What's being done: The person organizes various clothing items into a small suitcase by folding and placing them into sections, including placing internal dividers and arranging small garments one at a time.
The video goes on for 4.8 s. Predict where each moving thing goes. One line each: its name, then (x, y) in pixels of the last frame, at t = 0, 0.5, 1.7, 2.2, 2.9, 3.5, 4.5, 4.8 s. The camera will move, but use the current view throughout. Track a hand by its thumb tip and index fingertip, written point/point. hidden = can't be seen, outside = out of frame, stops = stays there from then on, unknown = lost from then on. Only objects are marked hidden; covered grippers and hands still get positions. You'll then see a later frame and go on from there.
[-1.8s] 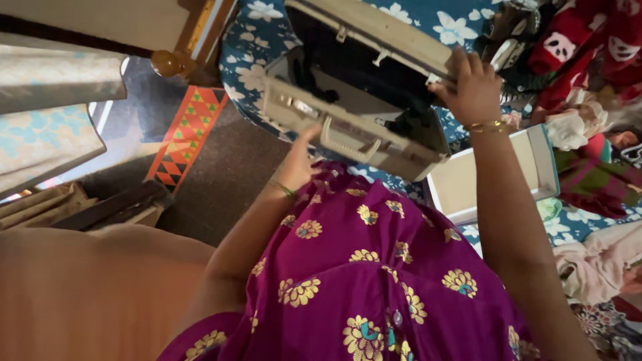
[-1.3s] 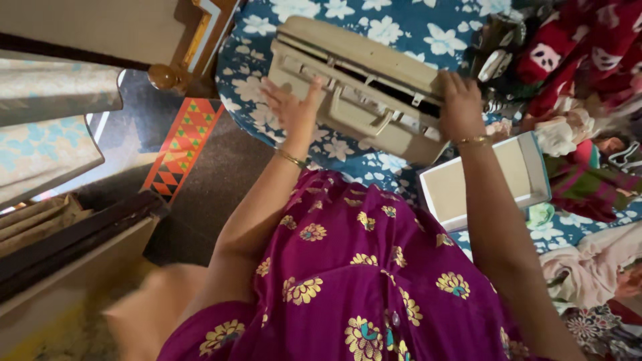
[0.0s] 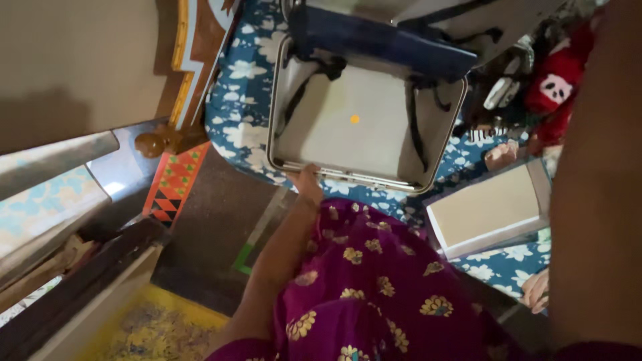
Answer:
beige hard-shell suitcase: (373, 80) (378, 68) (428, 129) stops
shallow cardboard box tray with white rim: (487, 211) (487, 211) (503, 204) (505, 184) (350, 142) (353, 143) (380, 139) (372, 132)
left hand: (312, 167)/(293, 160) (312, 171)/(301, 164) (364, 214)/(360, 214) (415, 220)/(407, 197) (303, 170)/(298, 165) (309, 170)/(302, 162) (319, 177)/(323, 162) (308, 173)/(314, 160)

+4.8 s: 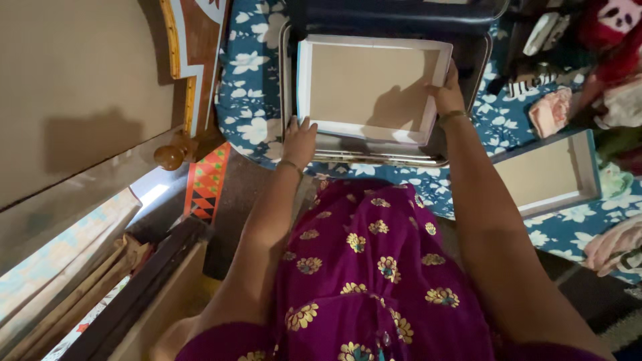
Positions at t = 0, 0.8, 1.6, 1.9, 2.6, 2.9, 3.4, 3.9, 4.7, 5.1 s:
shallow cardboard box tray with white rim: (373, 90) (349, 91) (329, 68) (329, 68) (336, 53) (327, 29) (318, 30) stops
shallow cardboard box tray with teal and purple sides: (542, 175) (542, 175) (525, 194) (586, 120) outside outside outside outside stops
red panda-print baby pants: (612, 20) (612, 20) (612, 20) (612, 20) (612, 20) (612, 20) (612, 20) outside (478, 103) (479, 140)
left hand: (310, 139)/(315, 127) (321, 149)/(323, 137) (387, 165)/(396, 144) (373, 174)/(380, 152) (340, 83)/(353, 74) (322, 57)/(331, 46) (326, 61)/(336, 52) (322, 79)/(332, 73) (475, 101)/(486, 83) (468, 68)/(473, 78)
right hand: (426, 88)/(449, 56) (452, 168)/(465, 152) (493, 250)/(497, 239) (553, 240)/(548, 224) outside outside outside outside (515, 175)/(519, 163) (581, 207)/(574, 210)

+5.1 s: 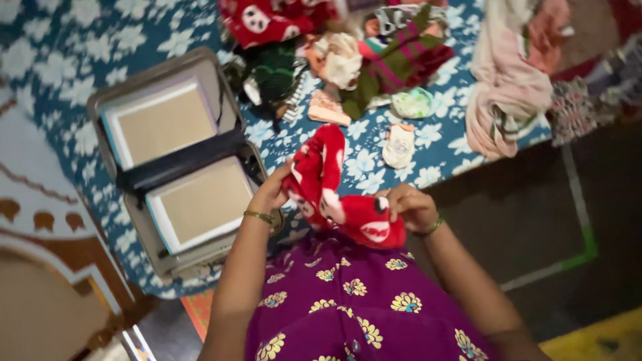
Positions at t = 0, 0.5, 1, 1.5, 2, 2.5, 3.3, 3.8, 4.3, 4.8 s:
red panda-print baby pants: (336, 196) (324, 199) (343, 215) (341, 221) (356, 213) (342, 186) (339, 171) (362, 185) (349, 168) (404, 131)
left hand: (289, 162)/(305, 159) (320, 200)/(330, 192) (356, 220)/(358, 182) (347, 215)/(348, 198) (365, 231)/(373, 212) (352, 190)/(347, 160) (340, 196)/(325, 151) (353, 214)/(352, 199) (347, 189)/(339, 167) (325, 128)/(316, 121)
right hand: (399, 208)/(393, 215) (367, 220)/(382, 187) (374, 222)/(380, 198) (372, 222)/(370, 202) (388, 217)/(389, 199) (373, 204)/(384, 177) (369, 175)/(371, 135) (372, 168)/(383, 143) (362, 170)/(356, 163) (404, 135)/(418, 115)

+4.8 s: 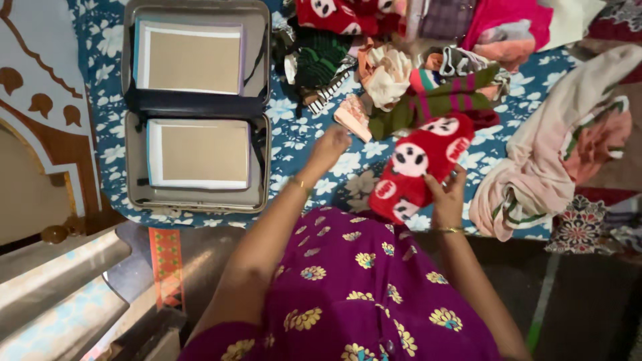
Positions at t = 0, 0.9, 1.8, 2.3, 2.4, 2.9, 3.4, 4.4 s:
red panda-print baby pants: (421, 165) (436, 165) (380, 242) hidden hidden hidden hidden (437, 202)
red panda-print baby hoodie: (349, 14) outside (374, 168) (344, 180) (338, 181) (355, 175) (374, 189) (338, 199)
left hand: (352, 138)/(345, 126) (381, 35)/(385, 17) (333, 185)/(332, 178) (319, 163)/(340, 161) (308, 160)/(330, 157) (269, 153)/(299, 144) (336, 170)/(344, 167) (318, 194)/(333, 162)
right hand: (427, 177)/(447, 163) (443, 174)/(466, 159) (374, 203)/(377, 186) (396, 208)/(409, 191) (401, 206)/(410, 196) (409, 189)/(420, 183) (418, 205)/(415, 196) (431, 196)/(440, 188)

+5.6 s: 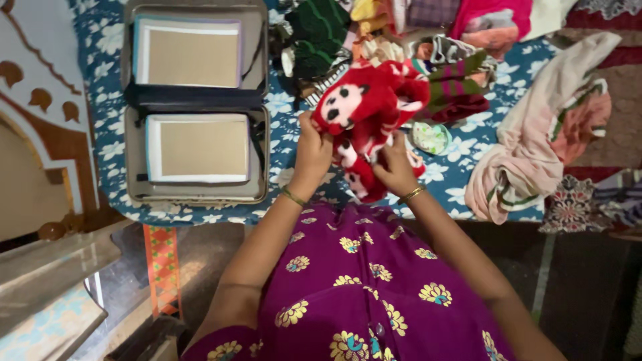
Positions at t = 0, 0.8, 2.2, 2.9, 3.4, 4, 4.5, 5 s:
red panda-print baby pants: (371, 172) (419, 215) (532, 174) (529, 168) stops
red panda-print baby hoodie: (369, 105) (415, 155) (581, 122) (565, 115) stops
olive green knit garment with pink stripes: (453, 80) (453, 80) (431, 101) (446, 135) (450, 141) (410, 169) (355, 144) (380, 170)
left hand: (329, 128)/(316, 111) (391, 187)/(394, 145) (417, 144)/(411, 122) (472, 184)/(472, 174) (463, 200)/(474, 190) (390, 168)/(389, 157) (380, 183)/(381, 166) (353, 172)/(359, 157)
right hand: (372, 165)/(380, 151) (419, 195)/(418, 176) (537, 167)/(549, 151) (479, 165)/(467, 160) (474, 187)/(472, 178) (442, 188)/(429, 178) (411, 175)/(404, 153) (411, 175)/(412, 167)

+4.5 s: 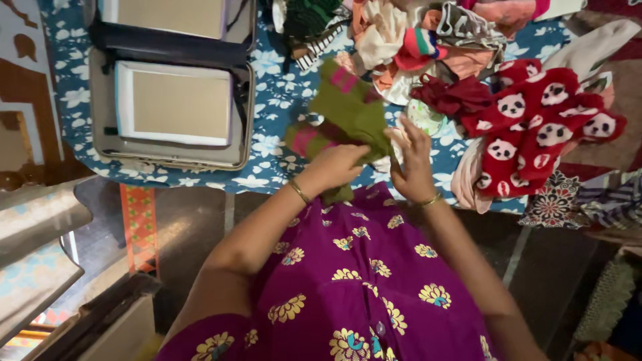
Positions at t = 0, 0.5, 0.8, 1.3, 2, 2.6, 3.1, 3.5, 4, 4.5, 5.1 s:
olive green knit garment with pink stripes: (339, 120) (363, 153) (373, 134) (388, 129) (351, 139) (343, 154) (321, 152) (339, 162) (333, 151) (344, 145) (326, 106)
small maroon garment: (451, 97) (451, 97) (451, 97) (451, 97) (451, 97) (451, 97) (451, 97) (451, 97) (451, 97) (451, 97) (470, 97)
left hand: (361, 166)/(364, 148) (334, 151)/(341, 136) (339, 128)/(339, 112) (361, 117)/(351, 108) (353, 143)/(348, 128) (336, 173)/(323, 139) (333, 170)/(323, 147) (337, 187)/(335, 157) (329, 143)/(335, 130) (340, 161)/(340, 149) (320, 125)/(306, 106)
right hand: (395, 161)/(391, 136) (395, 161)/(398, 153) (411, 142)/(416, 130) (422, 130)/(423, 116) (389, 143)/(395, 138) (364, 173)/(354, 152) (354, 168)/(355, 145) (372, 144)/(367, 126) (346, 176)/(347, 144) (362, 149)/(368, 136) (433, 103)/(438, 88)

